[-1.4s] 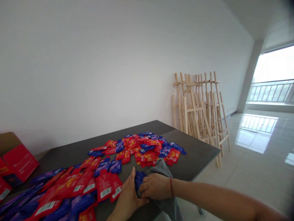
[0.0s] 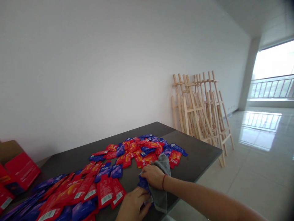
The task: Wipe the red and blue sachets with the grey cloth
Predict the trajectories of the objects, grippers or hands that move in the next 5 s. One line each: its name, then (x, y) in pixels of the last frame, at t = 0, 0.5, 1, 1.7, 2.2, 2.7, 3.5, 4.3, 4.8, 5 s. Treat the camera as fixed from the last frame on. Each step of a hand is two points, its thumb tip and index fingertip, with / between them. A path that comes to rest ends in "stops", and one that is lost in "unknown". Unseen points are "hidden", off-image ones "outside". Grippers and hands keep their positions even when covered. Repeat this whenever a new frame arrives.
grey cloth: (160, 186) (166, 189) (167, 189) (168, 180) (169, 181) (168, 180) (168, 178) (168, 181) stops
blue sachet: (144, 188) (146, 191) (146, 191) (146, 186) (129, 183) (115, 184) (92, 185) stops
red sachet: (127, 161) (127, 161) (127, 161) (127, 161) (127, 161) (127, 161) (127, 159) (127, 168) (132, 173) (137, 183)
left hand: (148, 205)/(153, 200) (147, 209)/(153, 199) (148, 207)/(151, 200) (149, 204)/(151, 192) (120, 193)/(130, 185) unknown
right hand: (144, 177)/(142, 177) (148, 185)/(143, 184) (149, 190)/(143, 190) (150, 179)/(148, 179) (151, 179)/(147, 179) stops

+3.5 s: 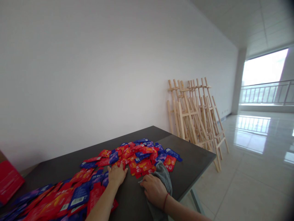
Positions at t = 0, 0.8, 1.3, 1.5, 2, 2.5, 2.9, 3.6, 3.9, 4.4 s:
grey cloth: (163, 185) (162, 189) (162, 190) (163, 191) (161, 197) (149, 197) (152, 202) (152, 202) (159, 204) (153, 196)
red sachet: (120, 166) (120, 176) (125, 181) (130, 192) (130, 194) (128, 196) (127, 197) (133, 205) (133, 199) (134, 195)
left hand: (126, 168)/(121, 164) (125, 183)/(127, 184) (122, 190)/(129, 188) (126, 207)/(132, 206) (131, 211)/(135, 211) (129, 213)/(134, 212) (129, 212)/(134, 212) (127, 206)/(128, 187) (129, 211)/(131, 187) (133, 216)/(130, 183)
right hand: (145, 190)/(141, 187) (145, 189)/(140, 187) (144, 190)/(140, 188) (146, 189)/(140, 186) (139, 205)/(134, 204) (131, 189)/(129, 188) (129, 201)/(126, 201) (131, 198)/(128, 196) (137, 211)/(131, 213) (135, 186)/(134, 186)

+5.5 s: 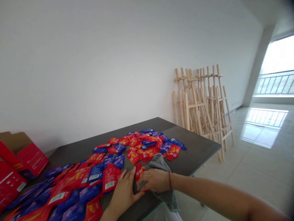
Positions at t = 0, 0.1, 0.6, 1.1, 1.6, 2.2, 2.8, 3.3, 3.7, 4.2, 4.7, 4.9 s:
grey cloth: (165, 183) (166, 183) (163, 179) (170, 177) (164, 179) (161, 183) (159, 183) (157, 181) (155, 179) (154, 176) (166, 180) (168, 181)
red sachet: (141, 176) (140, 177) (142, 179) (143, 180) (143, 171) (138, 176) (137, 176) (136, 176) (138, 177) (139, 177) (143, 178) (142, 178)
left hand: (140, 193)/(138, 169) (140, 193)/(138, 170) (141, 193)/(138, 168) (145, 192)/(140, 172) (141, 181)/(145, 163) (136, 181)/(134, 168) (138, 188)/(134, 164) (139, 188)/(132, 164) (139, 188)/(132, 164) (139, 189)/(131, 166) (140, 190)/(138, 171) (140, 190)/(138, 171)
right hand: (146, 191)/(140, 193) (149, 189)/(142, 192) (146, 173)/(142, 172) (156, 179)/(149, 181) (149, 173)/(144, 173) (144, 183)/(138, 181) (139, 186)/(137, 186) (139, 184)/(135, 184) (136, 175)/(133, 175) (139, 168)/(137, 168) (149, 178)/(143, 175) (153, 185)/(145, 183)

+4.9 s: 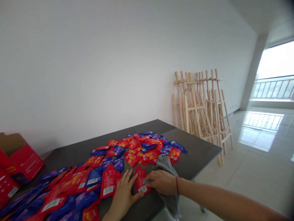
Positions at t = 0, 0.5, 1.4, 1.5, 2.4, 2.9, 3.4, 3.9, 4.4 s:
grey cloth: (169, 185) (165, 187) (158, 182) (157, 182) (159, 180) (159, 179) (163, 181) (164, 184) (161, 182)
red sachet: (142, 182) (141, 179) (141, 183) (141, 182) (87, 177) (82, 181) stops
red sachet: (131, 158) (131, 158) (131, 158) (131, 158) (131, 158) (131, 157) (140, 177) (144, 178) (142, 175)
left hand: (140, 195)/(138, 175) (140, 198)/(138, 176) (140, 197)/(139, 178) (140, 196)/(141, 176) (87, 184)/(89, 185) (138, 162)/(133, 156) (142, 188)/(143, 174) (145, 187)/(137, 166) (140, 189)/(144, 190)
right hand: (153, 190)/(145, 187) (144, 194)/(140, 196) (140, 172)/(138, 171) (139, 171)/(139, 171) (143, 175)/(139, 174) (143, 175)/(139, 175) (150, 171)/(145, 172) (147, 179)/(141, 180) (145, 176)/(140, 175)

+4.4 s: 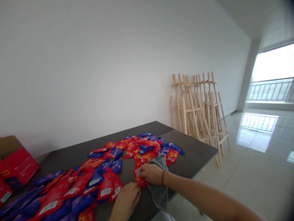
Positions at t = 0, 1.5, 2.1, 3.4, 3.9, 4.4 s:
grey cloth: (159, 184) (158, 181) (169, 184) (168, 184) (166, 183) (164, 182)
red sachet: (140, 177) (142, 183) (144, 183) (145, 183) (144, 184) (140, 172)
left hand: (138, 192)/(142, 192) (144, 198)/(147, 185) (142, 198)/(143, 181) (141, 197)/(143, 178) (140, 195)/(141, 176) (140, 185)/(145, 170)
right hand: (143, 178)/(138, 178) (142, 175)/(140, 175) (156, 192)/(147, 193) (152, 184)/(145, 182) unknown

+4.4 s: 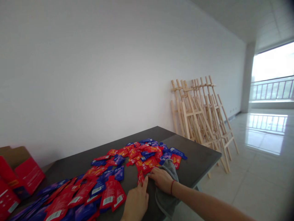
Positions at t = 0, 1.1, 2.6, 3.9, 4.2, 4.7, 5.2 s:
red sachet: (142, 179) (144, 190) (145, 189) (70, 195) (74, 198) stops
red sachet: hidden hidden hidden (139, 189) (143, 183) (148, 178) (154, 185)
left hand: (143, 193)/(147, 177) (144, 202)/(138, 174) (145, 202)/(142, 179) (90, 200)/(96, 187) (141, 194)/(139, 184) (139, 187)/(145, 182) (145, 189)/(153, 190)
right hand: (152, 179)/(149, 180) (145, 190)/(142, 191) (158, 195)/(149, 195) (151, 187)/(142, 186) (153, 186)/(144, 183) (154, 176)/(147, 172) (153, 180)/(148, 176)

